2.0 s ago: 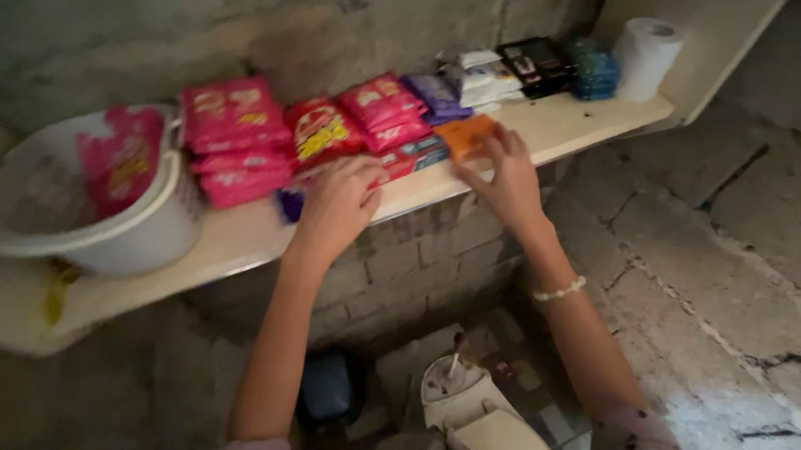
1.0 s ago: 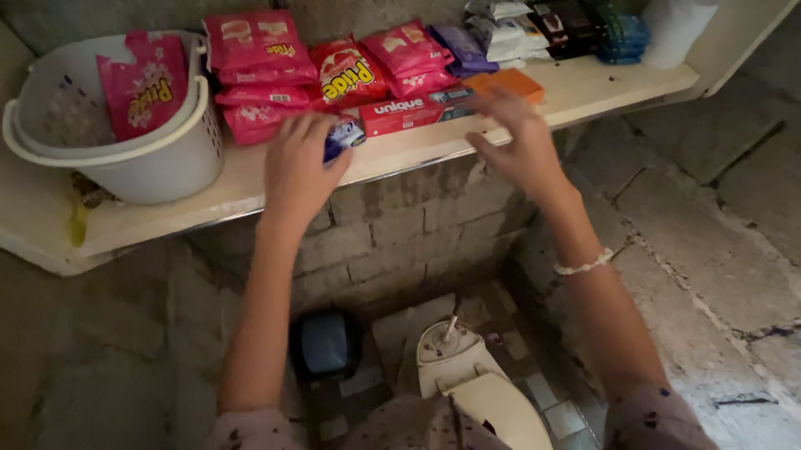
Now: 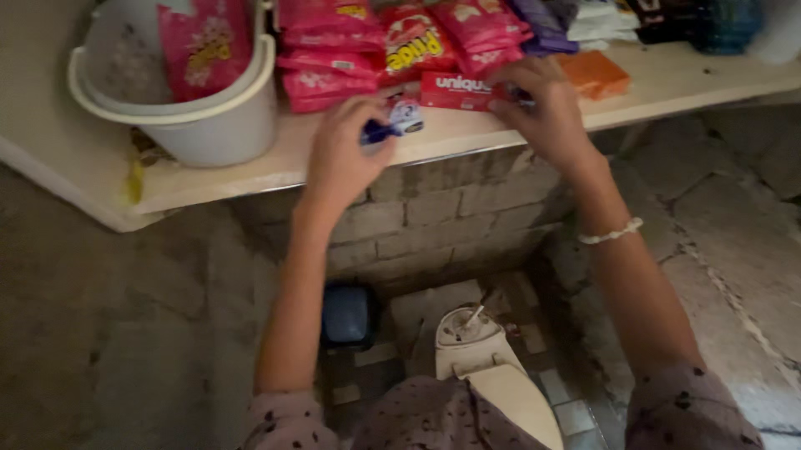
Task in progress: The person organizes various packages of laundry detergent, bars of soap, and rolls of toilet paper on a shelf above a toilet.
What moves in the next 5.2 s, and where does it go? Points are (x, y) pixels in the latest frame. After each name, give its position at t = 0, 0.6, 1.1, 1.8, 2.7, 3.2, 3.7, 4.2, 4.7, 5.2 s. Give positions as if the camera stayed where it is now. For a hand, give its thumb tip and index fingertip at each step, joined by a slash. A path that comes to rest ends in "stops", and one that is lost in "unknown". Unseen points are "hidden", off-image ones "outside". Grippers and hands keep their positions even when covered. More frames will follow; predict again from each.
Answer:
red Unique toothpaste box: (473, 91) (499, 54) (365, 52) (140, 30) (223, 37) stops
blue and white soap packet: (392, 121) (423, 103) (400, 106) (400, 106) (400, 106) (400, 106) (400, 106) (416, 95) (406, 114) (416, 132)
left hand: (390, 139)/(379, 121) (423, 120)/(439, 102) (398, 89)/(389, 62) (155, 43)/(135, 1) (192, 17)/outside (181, 74)/(177, 22) (375, 144)/(371, 114) (420, 118)/(398, 86) (405, 133)/(399, 96) (419, 155)/(413, 104)
right hand: (492, 107)/(493, 81) (510, 82)/(524, 62) (399, 102)/(405, 61) (381, 170)/(367, 122) (460, 191)/(442, 158) (414, 142)/(410, 117) (468, 117)/(457, 89) (448, 130)/(450, 91) (424, 132)/(428, 98) (418, 140)/(427, 106)

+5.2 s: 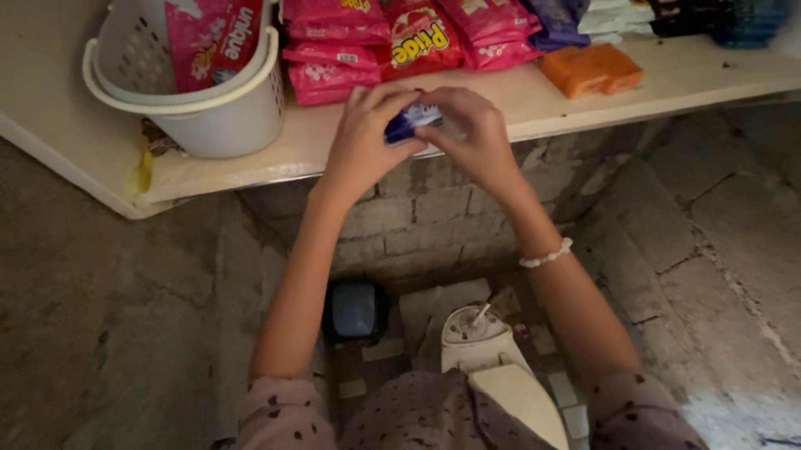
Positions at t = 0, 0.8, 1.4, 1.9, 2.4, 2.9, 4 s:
blue and white soap packet: (412, 121) (422, 120) (387, 117) (370, 114) (341, 128) (338, 125) (342, 117)
left hand: (420, 147)/(414, 96) (416, 137)/(418, 105) (366, 139)/(374, 111) (365, 134)/(365, 107) (339, 142)/(343, 111) (331, 138)/(318, 102) (329, 151)/(312, 118)
right hand: (418, 131)/(427, 98) (442, 136)/(436, 89) (437, 140)/(434, 100) (411, 137)/(407, 103) (372, 141)/(364, 110) (373, 141)/(374, 87) (555, 87)/(604, 32)

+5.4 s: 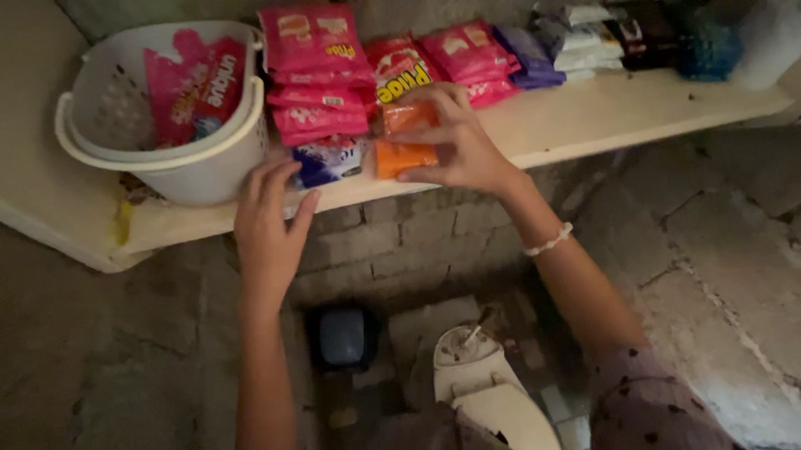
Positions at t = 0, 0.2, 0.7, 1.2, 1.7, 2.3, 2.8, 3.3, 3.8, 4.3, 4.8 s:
orange soap bar: (404, 159) (404, 160) (413, 166) (411, 137) (408, 129) (402, 125) stops
orange soap bar: (409, 119) (409, 120) (421, 133) (470, 131) (458, 126) stops
left hand: (314, 192)/(293, 164) (313, 189)/(291, 156) (411, 185)/(407, 152) (411, 155)/(399, 129) (402, 147)/(398, 113) (428, 154)/(409, 92) (422, 270)/(434, 278) (437, 311)/(435, 290) (550, 79)/(557, 50) (582, 100)/(580, 87) (530, 108)/(538, 92)
right hand: (404, 186)/(394, 144) (405, 184)/(391, 142) (440, 150)/(440, 133) (495, 134)/(481, 121) (481, 134)/(486, 120) (502, 134)/(517, 87) (516, 266)/(500, 242) (529, 342)/(557, 299) (555, 174)/(600, 119) (546, 154)/(556, 124) (551, 141)/(546, 128)

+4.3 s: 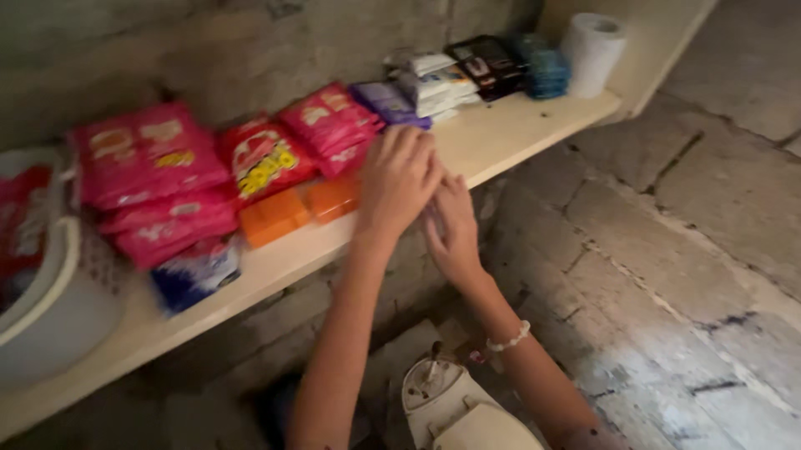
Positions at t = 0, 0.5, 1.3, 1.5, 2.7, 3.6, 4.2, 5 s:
white toilet paper roll: (592, 54) (592, 54) (592, 54) (592, 54) (592, 54) (592, 54) (600, 33) (602, 42)
left hand: (437, 157)/(431, 145) (391, 175)/(393, 160) (380, 143)/(350, 85) (376, 144)/(348, 108) (312, 153)/(318, 133) (471, 133)/(472, 84) (519, 130)/(514, 94) (513, 141)/(506, 113)
right hand: (424, 208)/(423, 181) (424, 196)/(416, 185) (418, 197)/(408, 188) (417, 200)/(406, 191) (418, 206)/(410, 199) (464, 179)/(468, 161) (572, 77)/(606, 13) (597, 56)/(615, 22)

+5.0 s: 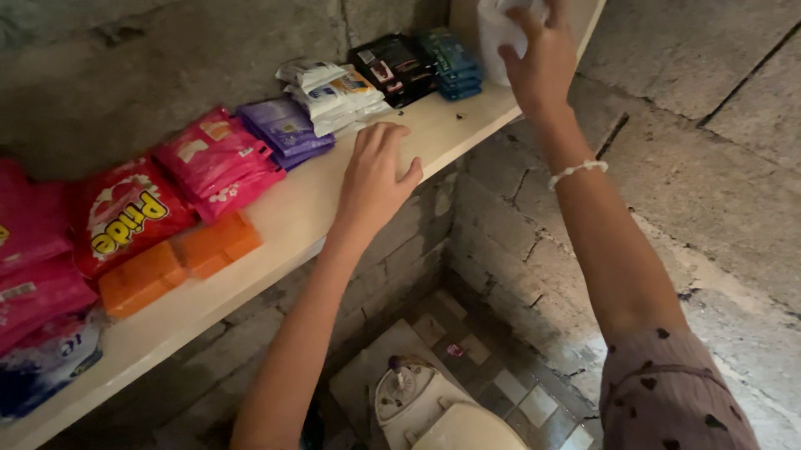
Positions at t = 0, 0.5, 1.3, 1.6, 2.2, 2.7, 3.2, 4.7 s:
stack of blue Palmolive sachets: (452, 64) (452, 64) (443, 59) (455, 49) (456, 46) (442, 38) (473, 5) (380, 212)
left hand: (417, 161)/(405, 132) (414, 162)/(400, 139) (411, 163)/(396, 142) (410, 162)/(393, 142) (406, 161)/(392, 146) (408, 163)/(393, 149) (465, 149)/(468, 120) (410, 214)/(395, 203)
right hand: (503, 52)/(513, 15) (488, 73)/(499, 11) (440, 97)/(444, 44) (440, 92)/(442, 26) (445, 91)/(445, 31) (454, 46)/(456, 5) (497, 20)/outside (503, 247)/(502, 235)

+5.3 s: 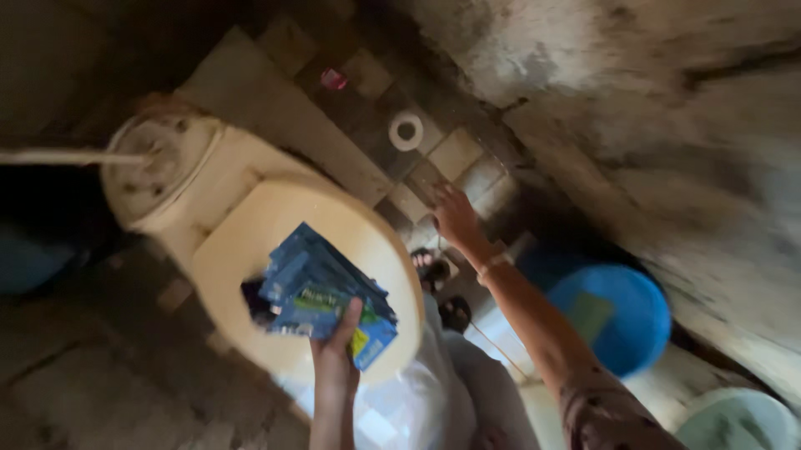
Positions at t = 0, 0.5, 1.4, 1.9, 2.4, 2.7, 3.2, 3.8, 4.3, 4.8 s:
white toilet paper roll: (407, 131) (433, 156) (499, 258) (553, 202) (417, 53) (414, 46) (429, 42) (534, 15) stops
stack of blue Palmolive sachets: (325, 295) (337, 396) (398, 331) (456, 329) (455, 364) (443, 343) (439, 259) (434, 250) (470, 244) (439, 233)
left hand: (354, 307)/(338, 289) (385, 401)/(350, 370) (432, 339)/(399, 319) (487, 332)/(462, 317) (489, 362)/(462, 348) (476, 342)/(448, 329) (474, 264)/(449, 250) (469, 254)/(446, 242) (501, 249)/(480, 238) (472, 239)/(451, 227)
right hand: (431, 217)/(427, 206) (433, 186)/(424, 168) (523, 281)/(526, 276) (570, 219)/(579, 198) (428, 35)/(431, 27) (429, 30)/(424, 16) (437, 29)/(432, 4) (638, 93)/(631, 55) (608, 233)/(594, 200) (573, 196)/(555, 160)

